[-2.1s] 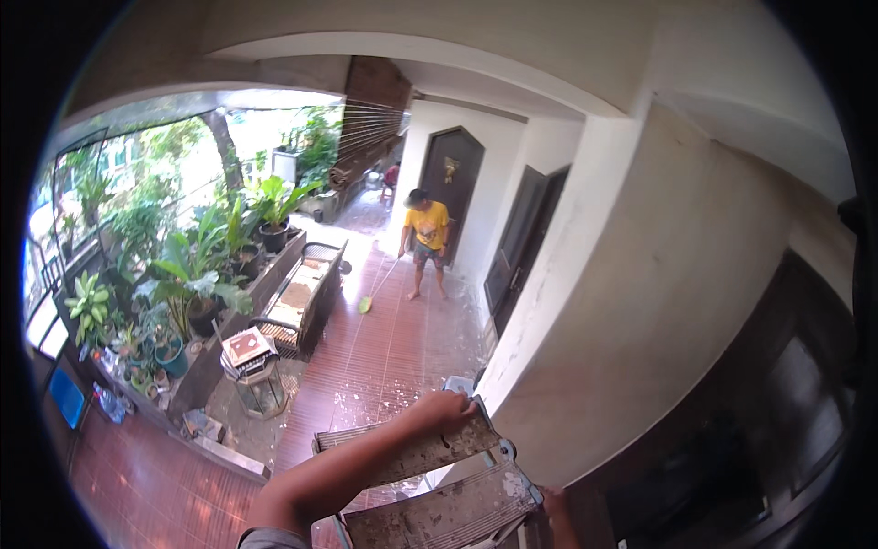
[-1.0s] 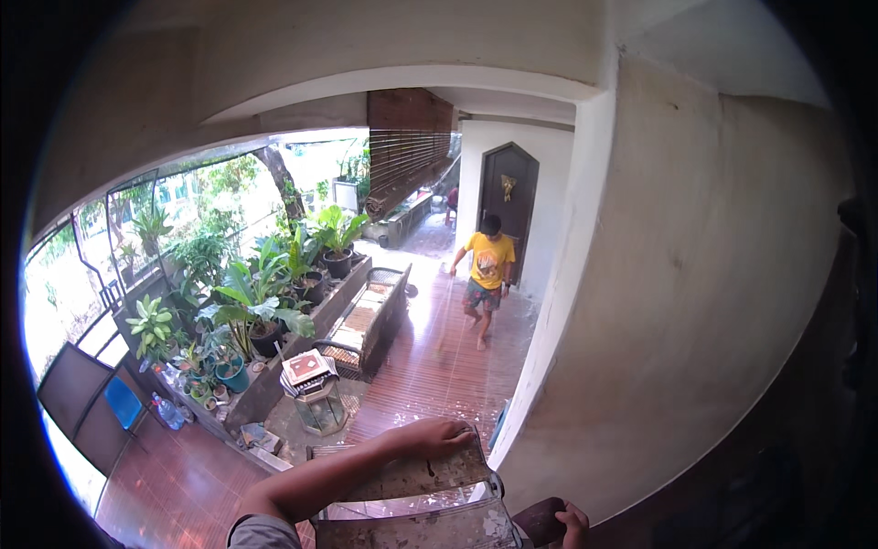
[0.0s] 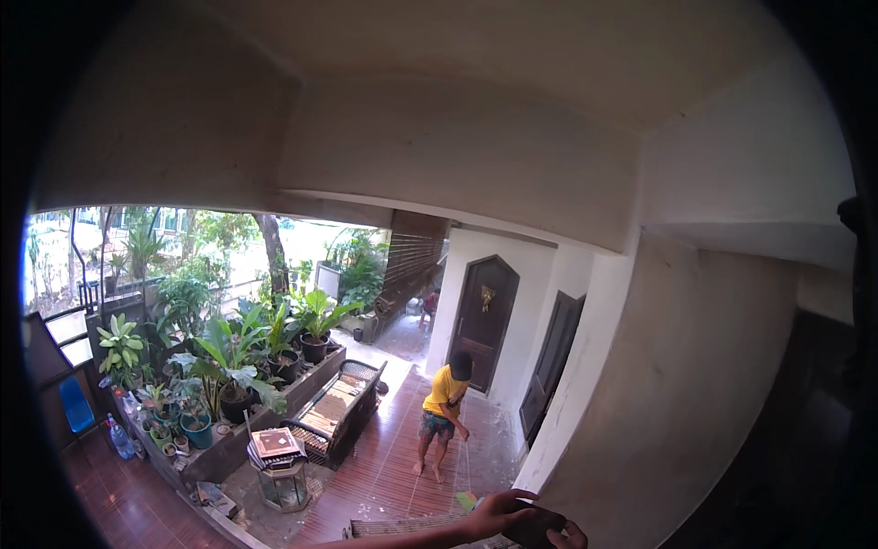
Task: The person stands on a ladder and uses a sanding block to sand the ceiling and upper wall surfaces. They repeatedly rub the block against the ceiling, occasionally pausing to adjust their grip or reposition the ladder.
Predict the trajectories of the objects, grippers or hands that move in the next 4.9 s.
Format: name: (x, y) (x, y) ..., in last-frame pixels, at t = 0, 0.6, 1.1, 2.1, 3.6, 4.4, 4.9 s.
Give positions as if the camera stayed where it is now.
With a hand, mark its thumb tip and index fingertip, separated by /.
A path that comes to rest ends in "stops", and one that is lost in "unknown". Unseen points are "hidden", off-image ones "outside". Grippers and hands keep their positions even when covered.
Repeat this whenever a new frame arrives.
brown and blue sandpaper pad: (535, 526) (523, 527) (537, 519) (482, 194) (490, 188) (479, 163) (483, 179)
left hand: (530, 512)/(536, 496) (521, 515)/(526, 510) (518, 497)/(526, 492) (517, 523)/(521, 502) (527, 511)/(498, 522) stops
right hand: (548, 530)/(549, 520) (528, 532)/(524, 519) (539, 522)/(536, 508) (455, 228)/(466, 199) (479, 220)/(473, 194) (473, 201)/(464, 177) (469, 204)/(462, 178)

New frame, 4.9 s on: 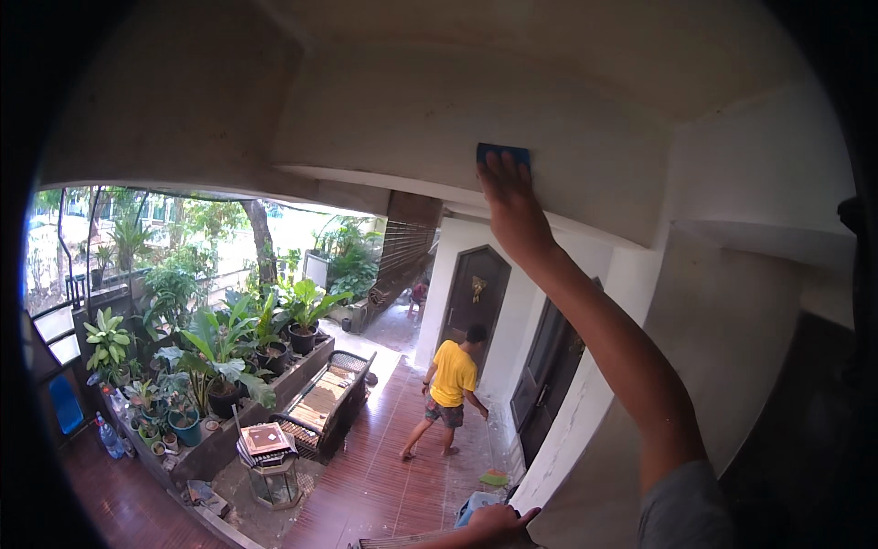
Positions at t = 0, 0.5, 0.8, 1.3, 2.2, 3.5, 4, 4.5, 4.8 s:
brown and blue sandpaper pad: (503, 161) (510, 135) (523, 120) (535, 107) (564, 176) (628, 162) (641, 175) (644, 180) (641, 191)
left hand: (538, 513)/(503, 531) (541, 513)/(505, 528) (542, 515)/(506, 526) (542, 514)/(508, 528) (540, 509)/(508, 522) (539, 505)/(518, 513) (537, 508)/(518, 515) (532, 512)/(512, 526) (533, 510)/(511, 526)
right hand: (487, 187)/(480, 158) (501, 172)/(496, 144) (514, 160)/(510, 132) (518, 133)/(513, 106) (562, 205)/(546, 172) (620, 191)/(617, 164) (630, 195)/(627, 167) (636, 209)/(631, 181) (633, 215)/(629, 188)

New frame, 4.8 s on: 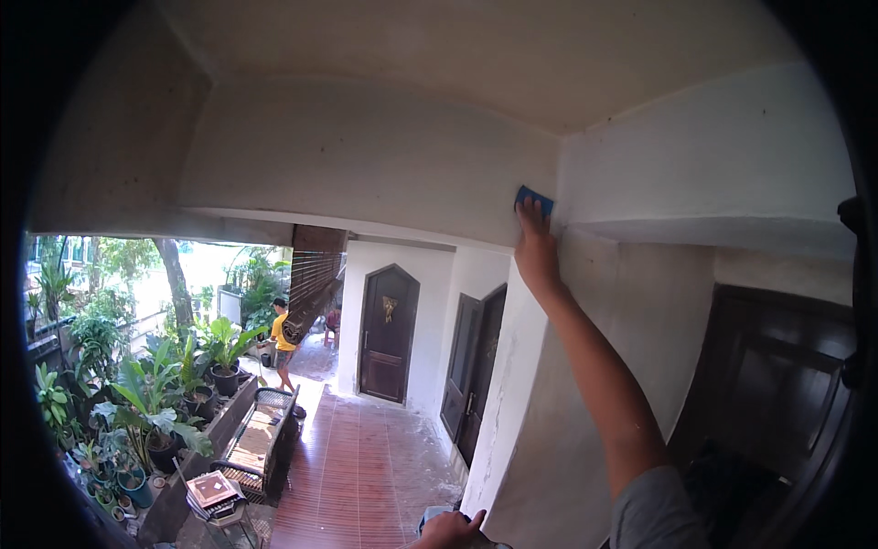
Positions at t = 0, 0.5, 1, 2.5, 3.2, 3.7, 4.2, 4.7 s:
brown and blue sandpaper pad: (534, 203) (541, 153) (538, 143) (534, 178) (528, 198) hidden hidden hidden
left hand: (483, 512)/(467, 531) (482, 513)/(466, 531) (481, 517)/(460, 533) (489, 515)/(465, 535) (487, 513)/(463, 529) (478, 512)/(456, 528) (473, 476)/(440, 479) (548, 39)/(517, 0)
right hand: (526, 226)/(521, 201) (530, 182)/(527, 155) (529, 169)/(526, 141) (526, 199)/(520, 177) (518, 231)/(511, 205) outside outside outside

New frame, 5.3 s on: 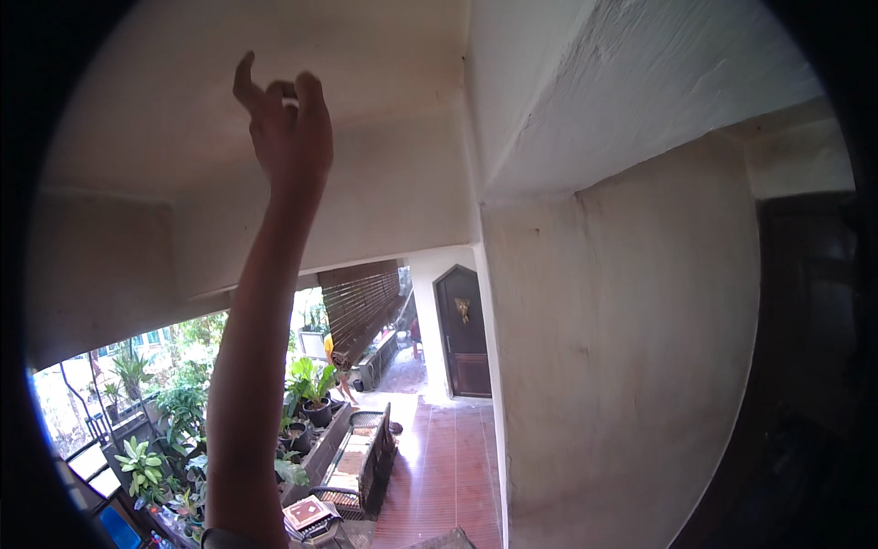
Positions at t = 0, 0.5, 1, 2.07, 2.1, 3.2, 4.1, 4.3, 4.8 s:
left hand: (315, 88)/(263, 68) (457, 534)/(441, 515) (454, 530)/(447, 530) outside outside (426, 516)/(429, 507) (392, 520)/(394, 518) (410, 512)/(411, 511) outside

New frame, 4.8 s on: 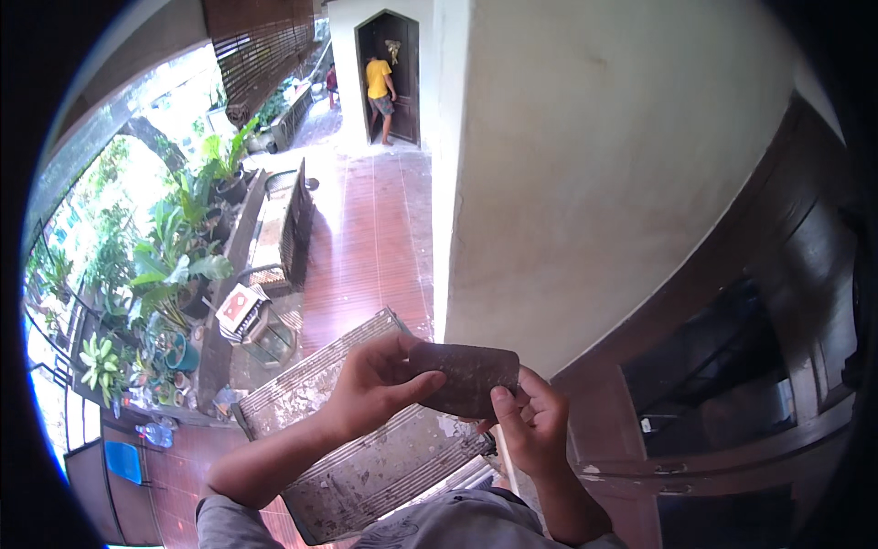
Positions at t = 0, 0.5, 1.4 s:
brown and blue sandpaper pad: (464, 379) (455, 370) (474, 407)
left hand: (441, 377)/(438, 356) (436, 377)/(436, 346) (411, 402)/(437, 393)
right hand: (496, 386)/(486, 366) (488, 393)/(486, 382) (510, 445)/(515, 406)

